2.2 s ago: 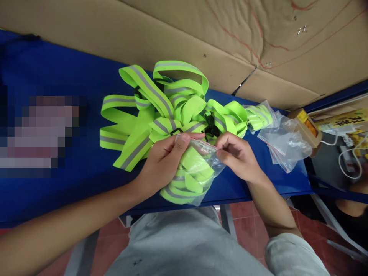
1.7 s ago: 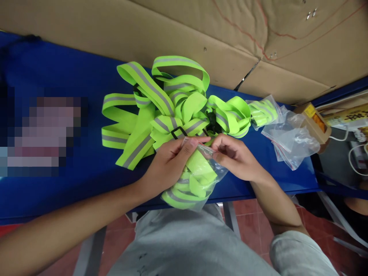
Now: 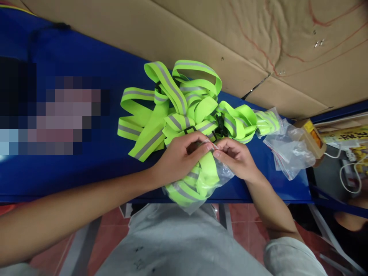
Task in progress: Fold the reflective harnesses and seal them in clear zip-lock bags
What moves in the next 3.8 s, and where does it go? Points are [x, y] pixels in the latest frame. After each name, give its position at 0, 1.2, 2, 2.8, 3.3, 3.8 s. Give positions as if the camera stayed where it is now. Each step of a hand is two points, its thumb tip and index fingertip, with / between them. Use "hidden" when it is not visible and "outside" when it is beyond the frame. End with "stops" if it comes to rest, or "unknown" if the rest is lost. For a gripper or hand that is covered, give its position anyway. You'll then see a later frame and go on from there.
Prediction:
clear zip-lock bag with folded green harness: [197, 181] [204, 174] [272, 113] [275, 111] [278, 109] [278, 109]
neon green reflective harness with black buckle: [237, 122] [237, 122] [237, 122] [264, 121] [225, 142] [226, 142]
left hand: [215, 147]/[211, 152] [216, 140]/[214, 144] [209, 141]/[212, 150] [208, 151]/[214, 141] [220, 175]/[220, 132] [207, 123]/[225, 152]
right hand: [212, 155]/[217, 157] [218, 153]/[218, 152] [303, 112]/[305, 116] [280, 118]/[271, 117] [248, 130]/[236, 119] [235, 148]/[247, 122]

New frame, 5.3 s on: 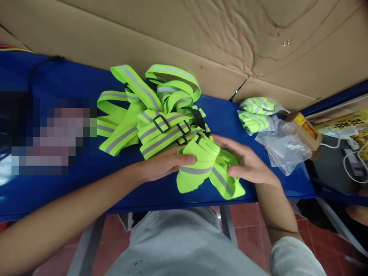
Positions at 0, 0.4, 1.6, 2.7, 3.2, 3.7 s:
neon green reflective harness with black buckle: [207, 165] [218, 168] [241, 158] hidden hidden hidden
left hand: [199, 159]/[206, 155] [202, 148]/[214, 162] [193, 147]/[198, 141] [217, 129]/[215, 105] [253, 128]/[257, 98] [210, 130]/[231, 103]
right hand: [226, 177]/[210, 140] [215, 158]/[216, 155] [298, 169]/[291, 160] [252, 106]/[240, 77] [244, 145]/[269, 24] [217, 134]/[217, 84]

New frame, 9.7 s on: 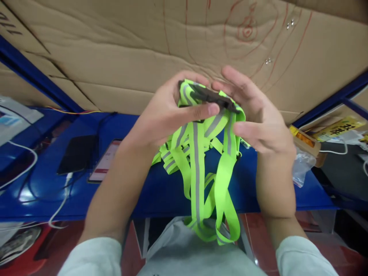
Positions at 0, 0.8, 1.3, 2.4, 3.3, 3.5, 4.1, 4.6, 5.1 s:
neon green reflective harness with black buckle: [210, 150] [204, 156] [201, 153] [211, 142] [210, 146] [214, 146] [215, 146] [214, 146] [210, 142]
left hand: [223, 110]/[210, 87] [204, 94]/[210, 103] [199, 81]/[205, 97] [226, 126]/[223, 113] [222, 129]/[222, 116] [224, 128]/[225, 122] [228, 132]/[227, 125] [224, 130]/[230, 122] [219, 116]/[225, 115]
right hand: [223, 129]/[221, 76] [225, 91]/[219, 86] [214, 100]/[202, 108] [231, 94]/[231, 90] [226, 114]/[229, 85] [227, 114]/[239, 79] [231, 116]/[241, 96] [231, 108]/[226, 107] unknown

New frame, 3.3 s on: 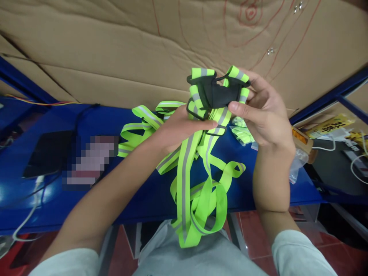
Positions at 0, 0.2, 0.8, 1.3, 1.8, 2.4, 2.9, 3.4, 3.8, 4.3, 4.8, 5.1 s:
neon green reflective harness with black buckle: [208, 146] [213, 145] [214, 146] [212, 146] [208, 141] [210, 133] [220, 117] [229, 103] [220, 110] [211, 128] [205, 124] [205, 124]
left hand: [222, 126]/[220, 111] [224, 124]/[224, 118] [229, 129]/[227, 122] [226, 127]/[231, 119] [220, 111]/[225, 110] [224, 112]/[227, 102] [227, 137]/[228, 116] [217, 135]/[224, 115] [226, 123]/[229, 115] [196, 71]/[232, 91] [212, 114]/[223, 92] [212, 110]/[213, 81]
right hand: [228, 109]/[231, 75] [229, 108]/[243, 67] [235, 111]/[247, 87] [234, 101]/[228, 100] unknown

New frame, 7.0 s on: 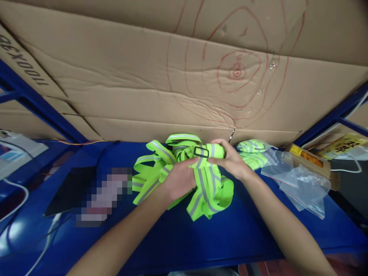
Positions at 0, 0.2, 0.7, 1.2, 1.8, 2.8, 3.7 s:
neon green reflective harness with black buckle: [209, 172] [204, 187] [198, 197] [190, 183] [191, 185] [175, 163] [169, 158]
left hand: [202, 157]/[209, 158] [189, 162]/[207, 169] [182, 176]/[196, 175] [186, 185]/[188, 167] [192, 186]/[189, 168] [170, 163]/[171, 147] [162, 157]/[166, 145]
right hand: [207, 161]/[211, 145] [204, 174]/[211, 160] [209, 190]/[202, 181] [201, 193]/[200, 168] [192, 193]/[197, 193] [199, 186]/[201, 188] [208, 177]/[204, 173]

